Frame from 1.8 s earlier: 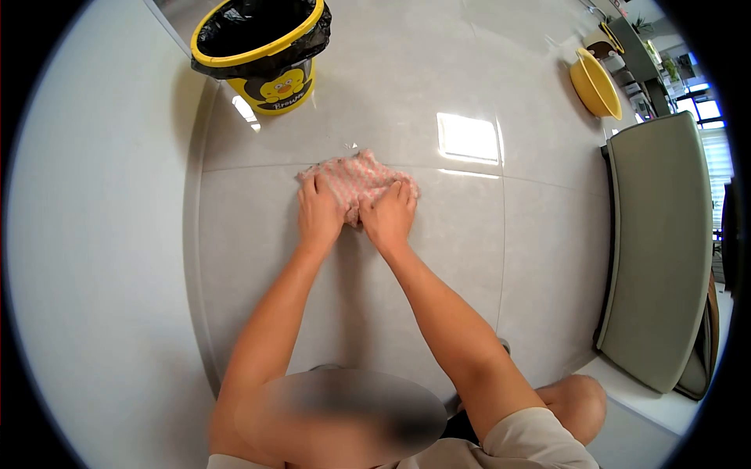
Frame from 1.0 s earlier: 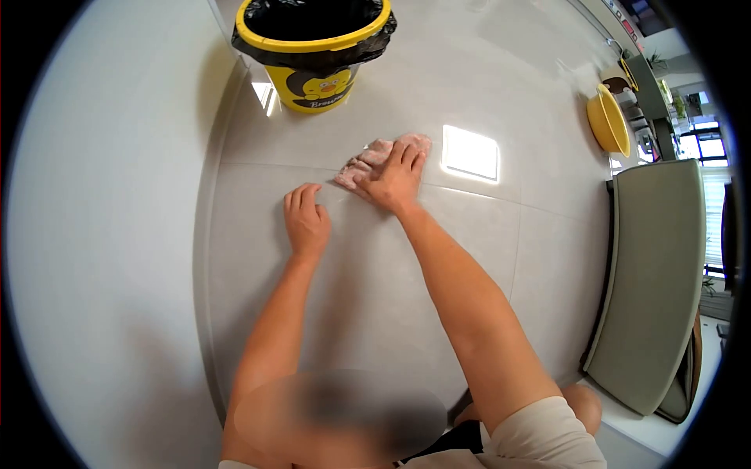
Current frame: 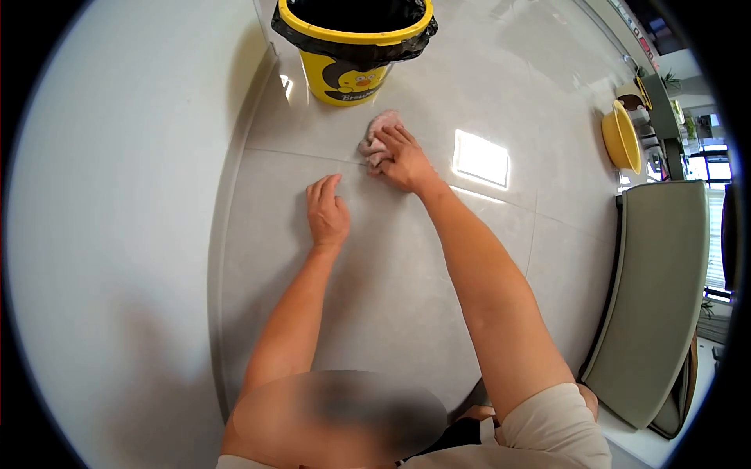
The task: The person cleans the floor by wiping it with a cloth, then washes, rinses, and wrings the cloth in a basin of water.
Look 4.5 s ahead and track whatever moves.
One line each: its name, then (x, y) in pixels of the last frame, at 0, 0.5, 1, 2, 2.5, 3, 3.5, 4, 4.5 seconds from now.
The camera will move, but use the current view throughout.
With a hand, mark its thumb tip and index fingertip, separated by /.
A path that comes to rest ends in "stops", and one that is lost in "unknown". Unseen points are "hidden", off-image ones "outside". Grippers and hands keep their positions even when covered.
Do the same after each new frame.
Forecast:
pink patterned cloth: (380, 138) (415, 187) (438, 195) (442, 73) outside outside outside outside outside
left hand: (332, 197)/(338, 176) (334, 200)/(341, 181) (337, 201)/(345, 182) (338, 97)/(351, 73) outside outside outside outside outside
right hand: (389, 158)/(381, 132) (427, 205)/(412, 183) (416, 195)/(440, 180) (439, 60)/(429, 46) outside outside outside outside outside

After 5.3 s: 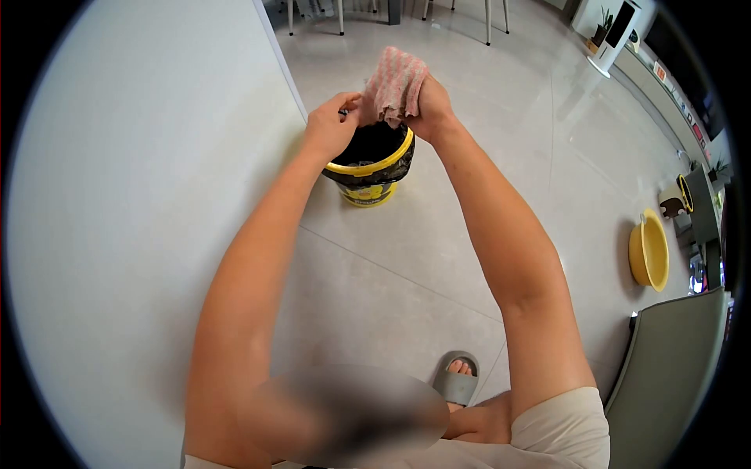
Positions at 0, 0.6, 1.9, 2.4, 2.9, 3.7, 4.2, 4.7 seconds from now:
pink patterned cloth: (394, 87) (389, 100) (356, 290) (377, 322) (382, 310) (349, 343) (394, 349) (424, 309)
left hand: (358, 110)/(354, 95) (350, 114)/(351, 94) (301, 296)/(306, 283) (320, 295)/(325, 280) (307, 306)/(320, 297) (293, 361)/(286, 348) (319, 361)/(313, 348) (352, 345)/(347, 330)
right hand: (406, 66)/(391, 63) (406, 75)/(392, 85) (337, 296)/(350, 272) (361, 319)/(377, 303) (372, 310)/(370, 299) (328, 364)/(315, 342) (379, 378)/(367, 362) (400, 333)/(396, 311)

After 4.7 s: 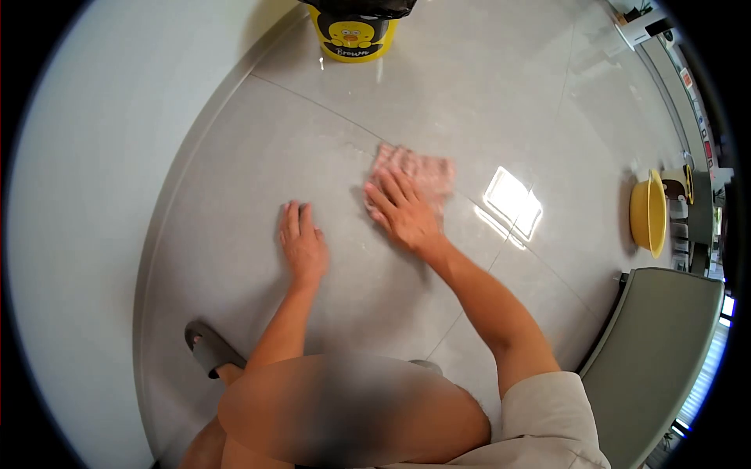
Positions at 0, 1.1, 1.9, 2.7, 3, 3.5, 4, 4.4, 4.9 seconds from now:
pink patterned cloth: (410, 184) (363, 160) (447, 166) (416, 143) (375, 122) (378, 131) (384, 78) (389, 99) (471, 115)
left hand: (311, 228)/(306, 206) (312, 215)/(307, 193) (367, 208)/(373, 186) (296, 143)/(316, 134) (260, 142)/(272, 129) (313, 108)/(325, 100) (298, 87)/(308, 76) (322, 92)/(333, 85) (428, 101)/(437, 102)
right hand: (375, 214)/(373, 183) (352, 194)/(344, 179) (418, 173)/(425, 157) (386, 185)/(393, 146) (322, 142)/(347, 114) (358, 166)/(359, 145) (338, 91)/(354, 72) (357, 126)/(358, 106) (469, 98)/(468, 104)

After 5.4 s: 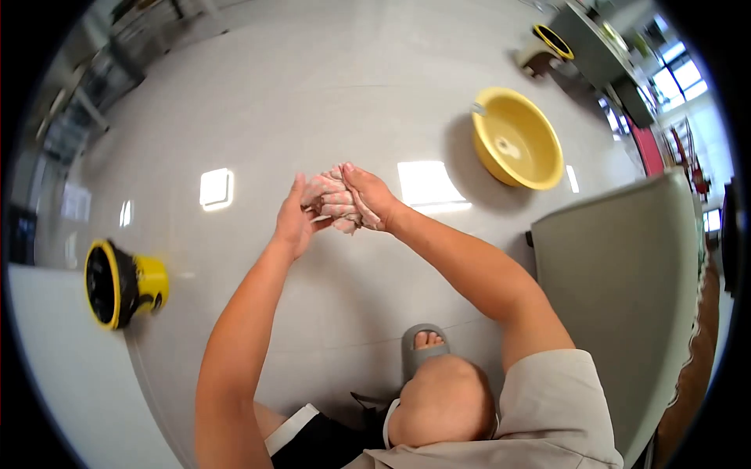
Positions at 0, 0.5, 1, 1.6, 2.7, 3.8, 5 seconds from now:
pink patterned cloth: (339, 200) (499, 150) (523, 155) (505, 160) (439, 203) (443, 177) (461, 175)
yellow plastic basin: (516, 140) (516, 140) (512, 140) (488, 150) (446, 184) (437, 186) (437, 186)
left hand: (304, 175)/(329, 184) (486, 135)/(485, 135) (484, 143)/(478, 139) (451, 159)/(444, 156) (382, 191)/(370, 166) (414, 197)/(418, 193) (433, 183)/(436, 170)
right hand: (347, 162)/(327, 178) (518, 139)/(503, 134) (540, 149)/(531, 141) (524, 151)/(513, 149) (450, 182)/(442, 177) (464, 198)/(461, 194) (502, 153)/(503, 151)

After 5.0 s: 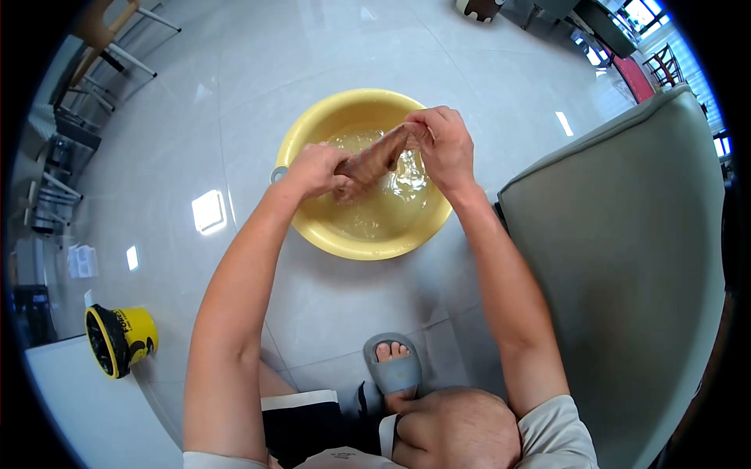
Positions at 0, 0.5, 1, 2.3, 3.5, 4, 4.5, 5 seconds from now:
pink patterned cloth: (371, 163) (383, 152) (374, 180) (366, 169) (368, 170) (372, 133) (369, 96) (378, 161)
left hand: (347, 179)/(348, 162) (334, 168)/(335, 163) (341, 178)/(341, 175) (346, 187)/(353, 185) (340, 177)/(342, 175) (359, 104)/(361, 99) (371, 147)/(371, 124) (370, 163)/(377, 144)
right hand: (413, 122)/(415, 118) (428, 104)/(429, 103) (403, 174)/(399, 168) (388, 184)/(386, 179) (396, 167)/(393, 166) (378, 111)/(394, 114) (393, 56)/(381, 53) (395, 163)/(394, 147)

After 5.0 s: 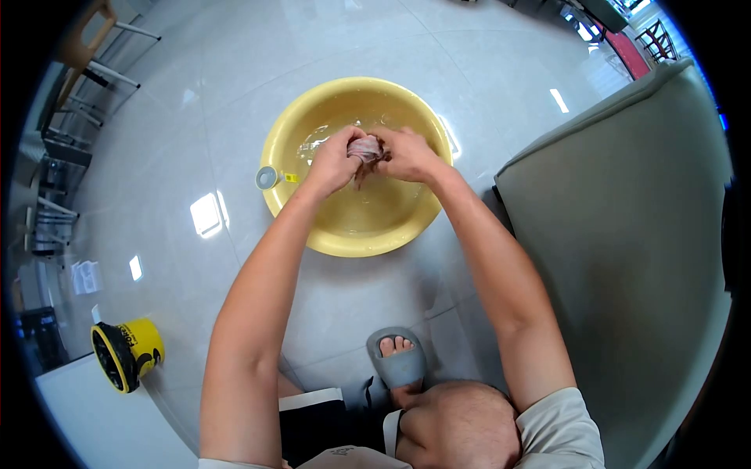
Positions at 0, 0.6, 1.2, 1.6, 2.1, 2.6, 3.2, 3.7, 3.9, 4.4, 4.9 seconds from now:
pink patterned cloth: (366, 152) (329, 166) (360, 172) (360, 172) (360, 155) (366, 156) (369, 162) (365, 83) (365, 111) (362, 158) (343, 82)
left hand: (357, 155)/(363, 135) (318, 143)/(350, 153) (336, 157)/(343, 156) (341, 176)/(339, 160) (346, 153)/(351, 127) (347, 154)/(330, 145) (330, 173)/(329, 167) (316, 75)/(314, 62) (324, 107)/(321, 98) (340, 168)/(339, 162) (325, 70)/(324, 68)
right hand: (383, 153)/(381, 136) (338, 153)/(340, 160) (380, 148)/(388, 141) (380, 173)/(374, 160) (351, 147)/(334, 126) (392, 129)/(378, 115) (387, 139)/(390, 132) (407, 34)/(415, 51) (395, 71)/(401, 81) (390, 144)/(385, 143) (351, 39)/(346, 39)

